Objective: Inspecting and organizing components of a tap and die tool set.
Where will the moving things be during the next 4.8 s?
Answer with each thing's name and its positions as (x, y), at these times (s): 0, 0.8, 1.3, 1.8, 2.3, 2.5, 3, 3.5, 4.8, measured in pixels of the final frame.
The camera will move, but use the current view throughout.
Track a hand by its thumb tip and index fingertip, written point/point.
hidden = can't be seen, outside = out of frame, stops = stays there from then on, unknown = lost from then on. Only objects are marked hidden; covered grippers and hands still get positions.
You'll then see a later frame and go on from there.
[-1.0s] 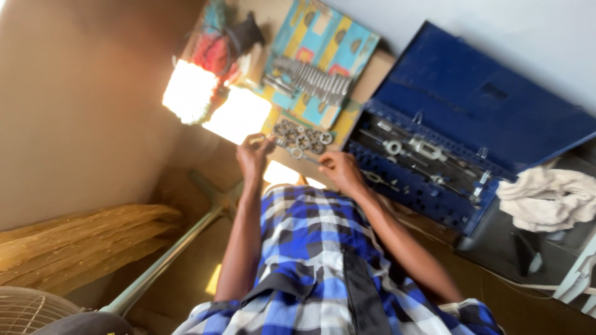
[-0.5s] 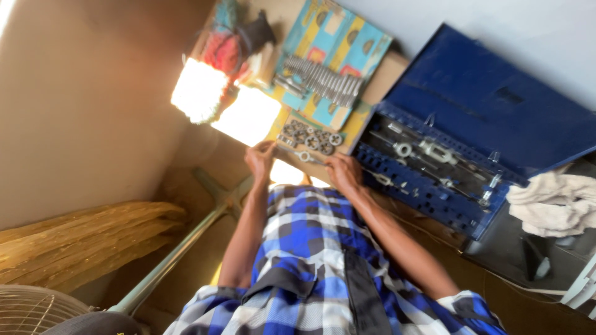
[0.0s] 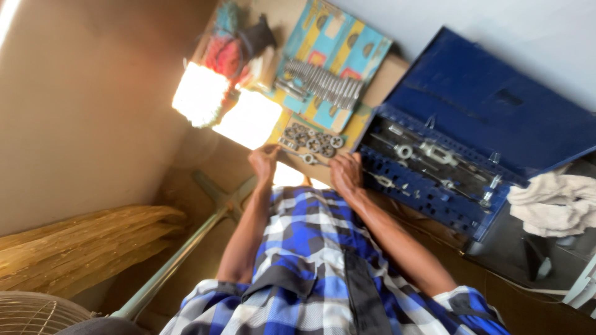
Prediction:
small silver bar tap wrench: (384, 181) (384, 181) (384, 181) (384, 181) (384, 181) (384, 181) (384, 181) (381, 176) (383, 168)
left hand: (279, 147)/(276, 145) (280, 149)/(277, 145) (280, 145)/(276, 142) (294, 129)/(293, 125) (332, 135)/(333, 129) (358, 146)/(358, 141) (381, 170)/(379, 164) (365, 173)/(362, 164) (361, 156)/(350, 150)
right hand: (330, 167)/(328, 165) (330, 164)/(328, 163) (327, 166)/(327, 160) (321, 160)/(325, 145) (362, 158)/(368, 144) (385, 168)/(391, 156) (419, 191)/(423, 183) (405, 195)/(407, 189) (414, 186)/(416, 179)

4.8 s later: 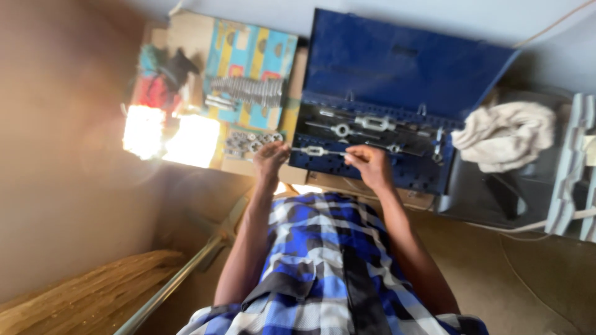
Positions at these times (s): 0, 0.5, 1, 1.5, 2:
small silver bar tap wrench: (315, 151) (275, 147) (236, 154) (236, 153) (245, 139)
left hand: (289, 145)/(281, 143) (240, 147)/(236, 146) (203, 156)/(200, 155) (202, 155)/(199, 152) (218, 136)/(216, 132)
right hand: (346, 159)/(346, 151) (309, 149)/(308, 142) (273, 154)/(271, 147) (266, 161)/(265, 151) (269, 145)/(268, 142)

